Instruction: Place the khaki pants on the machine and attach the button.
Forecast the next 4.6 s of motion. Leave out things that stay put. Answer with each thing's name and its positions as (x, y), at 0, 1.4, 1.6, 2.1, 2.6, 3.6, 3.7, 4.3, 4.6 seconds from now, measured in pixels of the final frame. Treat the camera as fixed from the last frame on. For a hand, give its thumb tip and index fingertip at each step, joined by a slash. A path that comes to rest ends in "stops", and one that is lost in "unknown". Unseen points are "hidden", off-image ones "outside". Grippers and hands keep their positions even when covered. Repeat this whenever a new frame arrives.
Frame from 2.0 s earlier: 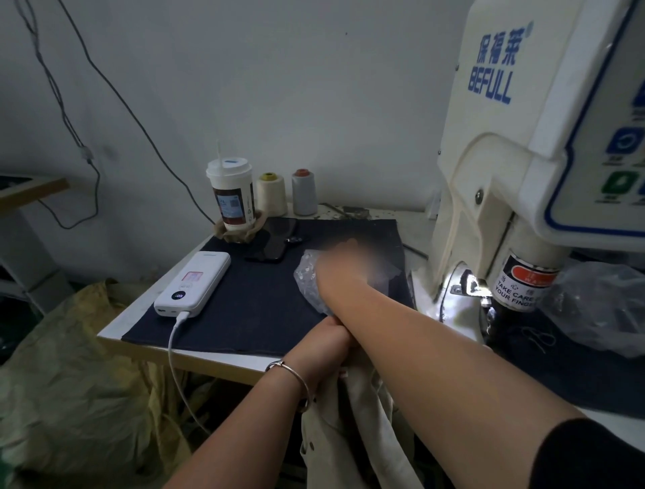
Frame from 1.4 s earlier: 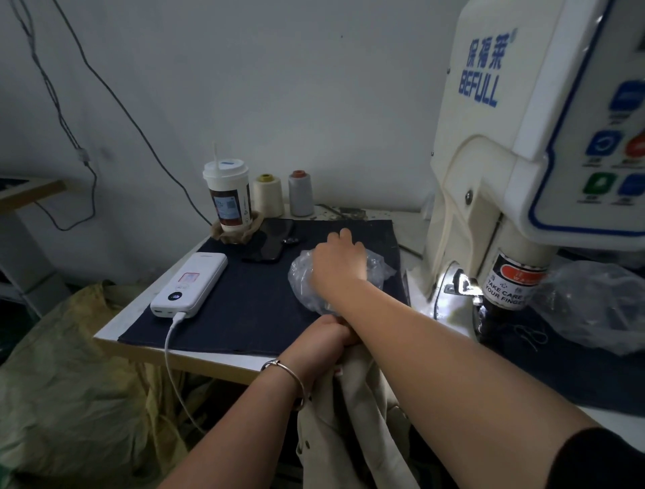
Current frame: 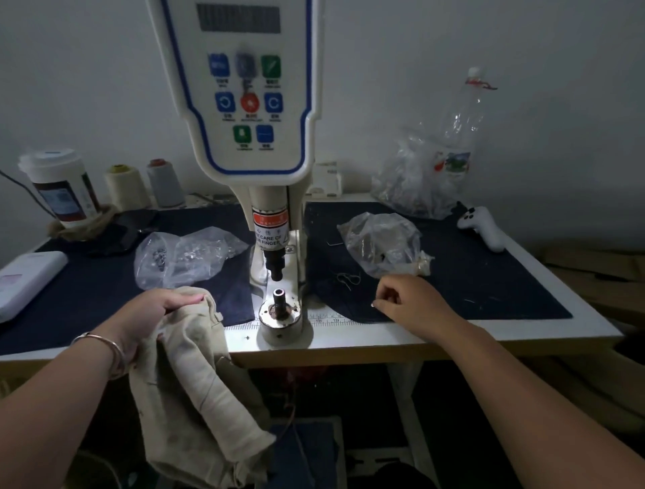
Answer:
khaki pants: (197, 393) (197, 391) (199, 389) (198, 389) (197, 390) (271, 440) (274, 441) (284, 386) (276, 368)
small metal button: (374, 305) (298, 279) (280, 284) (274, 291) (277, 294) (277, 294) (277, 294) hidden hidden
left hand: (203, 299)/(213, 308) (204, 300)/(210, 315) (202, 297)/(209, 311) (202, 296)/(208, 310) (201, 297)/(207, 313) (275, 355)/(278, 380) (253, 396)/(268, 392) (249, 313)/(253, 326) (251, 282)/(240, 297)
right hand: (375, 301)/(379, 306) (301, 279)/(300, 281) (282, 285)/(281, 285) (277, 288)/(276, 288) (284, 285)/(278, 286) (324, 424)/(286, 391) (330, 391)/(295, 359) (297, 289)/(298, 303) (300, 267)/(313, 282)

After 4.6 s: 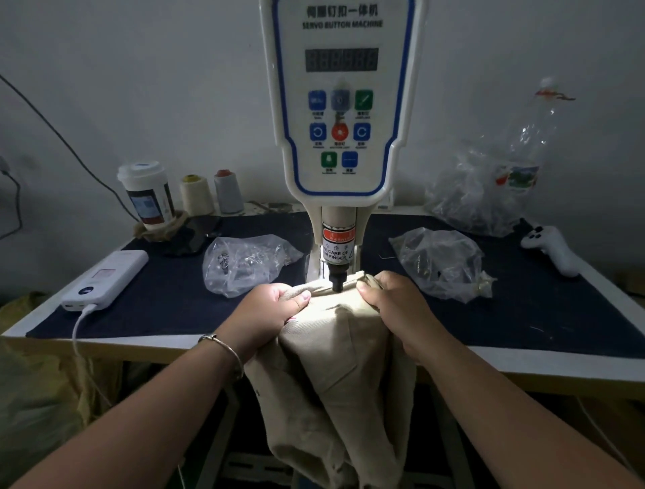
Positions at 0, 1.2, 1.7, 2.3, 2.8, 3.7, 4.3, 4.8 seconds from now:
left hand: (310, 292)/(300, 306) (306, 300)/(305, 306) (308, 301)/(307, 303) (309, 288)/(309, 308) (308, 289)/(307, 309) (312, 299)/(308, 315) (306, 299)/(306, 305) (300, 301)/(302, 304)
right hand: (359, 280)/(372, 297) (364, 300)/(356, 280) (366, 305)/(361, 286) (372, 298)/(382, 320) (370, 294)/(386, 318) (374, 299)/(387, 321) (370, 298)/(374, 308) (373, 301)/(381, 316)

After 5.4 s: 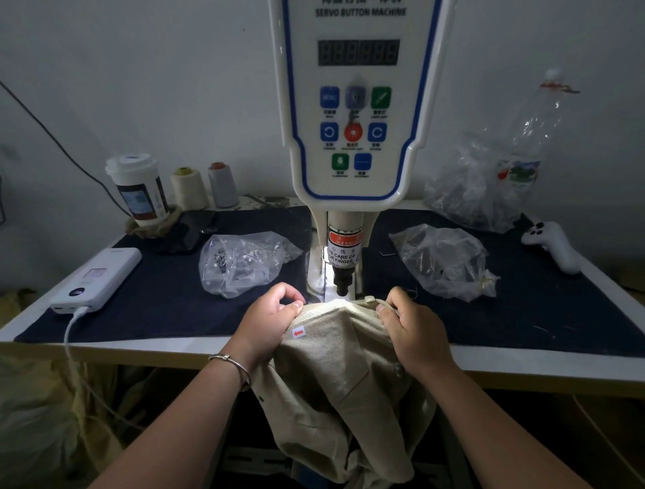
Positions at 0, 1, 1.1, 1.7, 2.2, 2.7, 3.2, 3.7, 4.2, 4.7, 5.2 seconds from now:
khaki pants: (341, 388) (339, 385) (338, 385) (320, 460) outside (324, 478) (362, 474) (241, 401) (255, 380) (255, 388) (257, 390)
small metal button: hidden (341, 305) (337, 309) (325, 382) hidden hidden hidden hidden hidden hidden hidden
left hand: (299, 303)/(302, 308) (302, 294)/(305, 308) (297, 288)/(301, 304) (282, 325)/(291, 364) (338, 464)/(338, 462) (302, 435)/(344, 386) (337, 419)/(354, 384) (253, 296)/(267, 307) (266, 288)/(267, 301) stops
right hand: (380, 304)/(390, 317) (382, 297)/(385, 310) (381, 289)/(382, 305) (385, 353)/(398, 371) outside/(403, 463) outside/(345, 385) (433, 393)/(417, 376) (471, 289)/(463, 279) (436, 268)/(444, 267) (441, 262)/(439, 264) (448, 265)/(449, 269)

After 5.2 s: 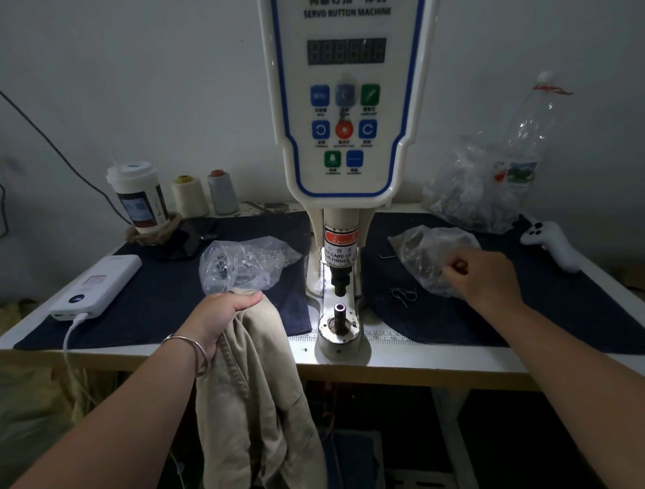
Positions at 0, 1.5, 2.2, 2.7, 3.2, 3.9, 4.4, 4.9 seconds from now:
khaki pants: (257, 395) (256, 399) (258, 397) (256, 399) (247, 384) (245, 380) (242, 385) (218, 419)
left hand: (263, 293)/(263, 302) (263, 294)/(263, 301) (264, 294)/(264, 300) (252, 303)/(258, 309) (250, 298)/(257, 304) (247, 302)/(259, 302) stops
right hand: (447, 265)/(448, 270) (339, 302)/(342, 292) (355, 300)/(354, 279) (241, 299)/(234, 295) (233, 259)/(232, 246) (229, 260)/(227, 251) (229, 249)/(232, 240) (165, 310)/(166, 314)

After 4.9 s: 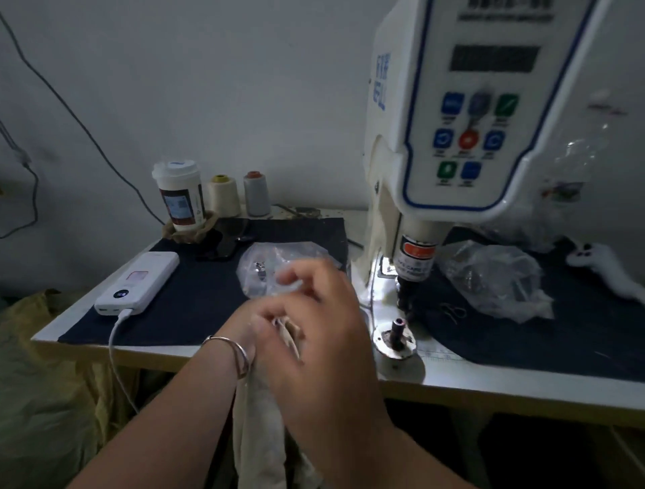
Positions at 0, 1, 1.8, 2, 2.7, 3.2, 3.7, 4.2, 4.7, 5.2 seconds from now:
khaki pants: (264, 429) (297, 404) (298, 407) (299, 409) (296, 409) (299, 411) (320, 450) (408, 471) (430, 430) (405, 393)
small metal button: hidden (485, 347) (448, 318) (410, 312) (399, 318) stops
left hand: (292, 308)/(298, 311) (308, 306)/(308, 314) (305, 305)/(306, 313) (304, 305)/(307, 314) (304, 304)/(303, 313) (307, 306)/(308, 316) (367, 356)/(367, 379) (424, 397)/(417, 402) (392, 331)/(387, 362) (369, 301)/(352, 322)
right hand: (252, 316)/(253, 320) (488, 336)/(489, 341) (449, 319)/(450, 321) (411, 314)/(413, 316) (396, 315)/(403, 317) (418, 314)/(413, 315) (428, 407)/(423, 378) outside/(420, 437) (473, 345)/(446, 348) (435, 295)/(454, 321)

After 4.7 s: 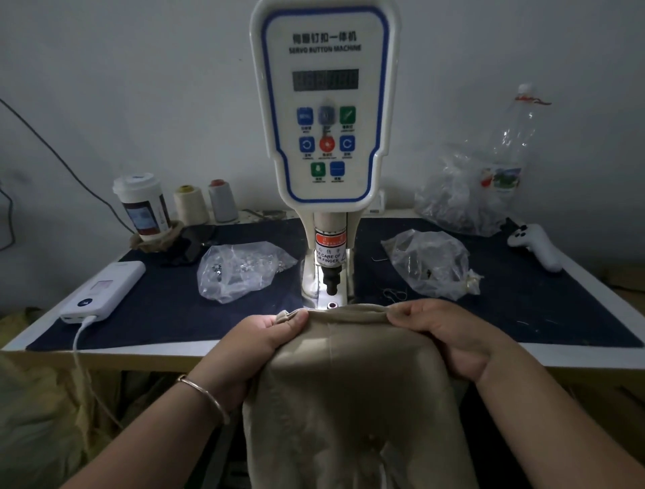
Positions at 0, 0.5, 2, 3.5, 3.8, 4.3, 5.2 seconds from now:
khaki pants: (348, 395) (338, 368) (342, 381) (341, 380) (337, 375) (327, 391) (355, 465)
small metal button: (332, 305) (332, 305) (332, 305) (332, 305) (318, 297) (317, 310) hidden
left hand: (312, 312)/(316, 341) (308, 290)/(294, 310) (300, 317)/(288, 315) (304, 314)/(290, 314) (290, 294)/(292, 297) (293, 302)/(279, 324) (347, 416)/(352, 408)
right hand: (383, 319)/(369, 325) (366, 280)/(380, 301) (365, 293)/(372, 303) (370, 292)/(377, 300) (362, 262)/(365, 273) (362, 294)/(364, 317) (312, 340)/(333, 357)

